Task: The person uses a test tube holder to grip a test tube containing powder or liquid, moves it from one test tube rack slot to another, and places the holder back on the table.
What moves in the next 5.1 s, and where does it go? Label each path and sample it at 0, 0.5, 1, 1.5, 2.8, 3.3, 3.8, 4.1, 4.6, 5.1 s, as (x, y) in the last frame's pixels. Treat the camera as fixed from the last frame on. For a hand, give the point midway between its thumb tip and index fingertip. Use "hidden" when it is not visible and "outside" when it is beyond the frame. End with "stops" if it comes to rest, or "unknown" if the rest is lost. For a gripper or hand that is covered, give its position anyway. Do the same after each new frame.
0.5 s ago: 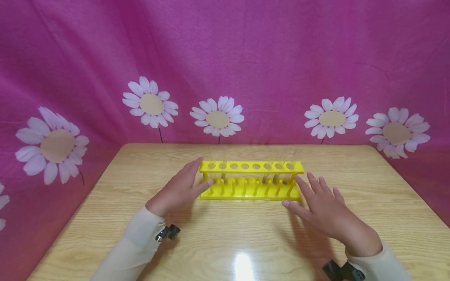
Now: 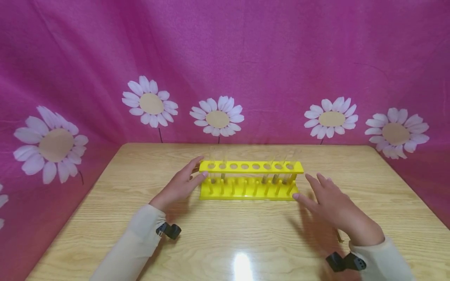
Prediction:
wooden test tube holder: (325, 192) (325, 192) (325, 192) (326, 194) (324, 193) (319, 187) (320, 174) (323, 165) (330, 156) (316, 153)
right hand: (300, 184) (319, 185) (326, 193) (324, 203) (326, 204) (323, 199) (320, 184) (325, 173) (331, 164) (319, 161)

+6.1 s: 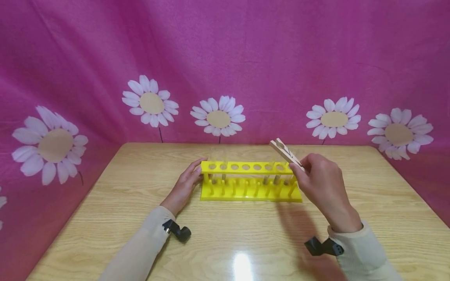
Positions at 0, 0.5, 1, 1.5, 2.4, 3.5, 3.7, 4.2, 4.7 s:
wooden test tube holder: (289, 155) (287, 157) (284, 160) (280, 166) (279, 169) (279, 168) (279, 167) (280, 165) (282, 162)
right hand: (295, 167) (293, 169) (291, 172) (287, 177) (286, 179) (286, 178) (287, 177) (287, 175) (288, 174)

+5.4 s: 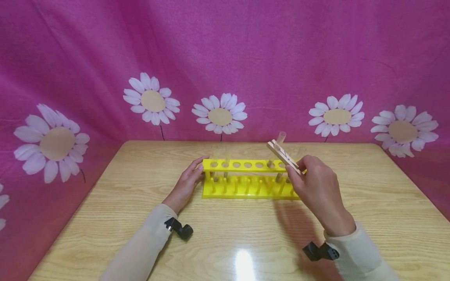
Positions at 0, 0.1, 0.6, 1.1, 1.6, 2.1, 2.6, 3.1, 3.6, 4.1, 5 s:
wooden test tube holder: (285, 157) (286, 156) (284, 154) (281, 155) (278, 157) (275, 159) (272, 162) (270, 165) (269, 167) (269, 168) (272, 161)
glass test tube with powder: (276, 150) (276, 148) (275, 147) (272, 147) (269, 149) (266, 152) (265, 156) (261, 161) (260, 163) stops
right hand: (292, 169) (292, 168) (290, 166) (288, 167) (284, 169) (282, 172) (279, 174) (279, 176) (279, 178) (279, 178) (281, 174)

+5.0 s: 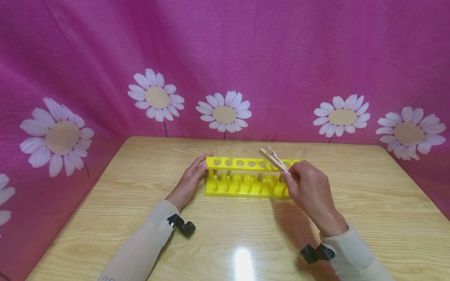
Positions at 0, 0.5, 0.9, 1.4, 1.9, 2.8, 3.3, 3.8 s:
wooden test tube holder: (276, 161) (279, 157) (280, 155) (286, 152) (302, 146) (326, 143) (331, 145) (331, 151)
right hand: (285, 174) (287, 172) (288, 170) (294, 167) (308, 161) (330, 155) (335, 156) (337, 159)

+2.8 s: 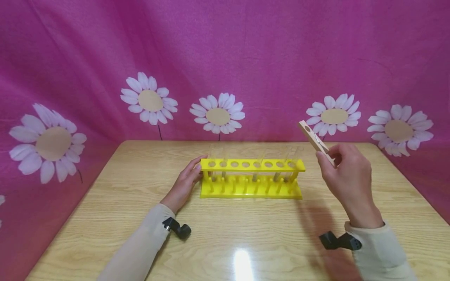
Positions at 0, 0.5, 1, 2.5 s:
wooden test tube holder: (317, 142) (323, 144) (323, 149) (314, 177)
right hand: (321, 154) (327, 155) (329, 158) (319, 186)

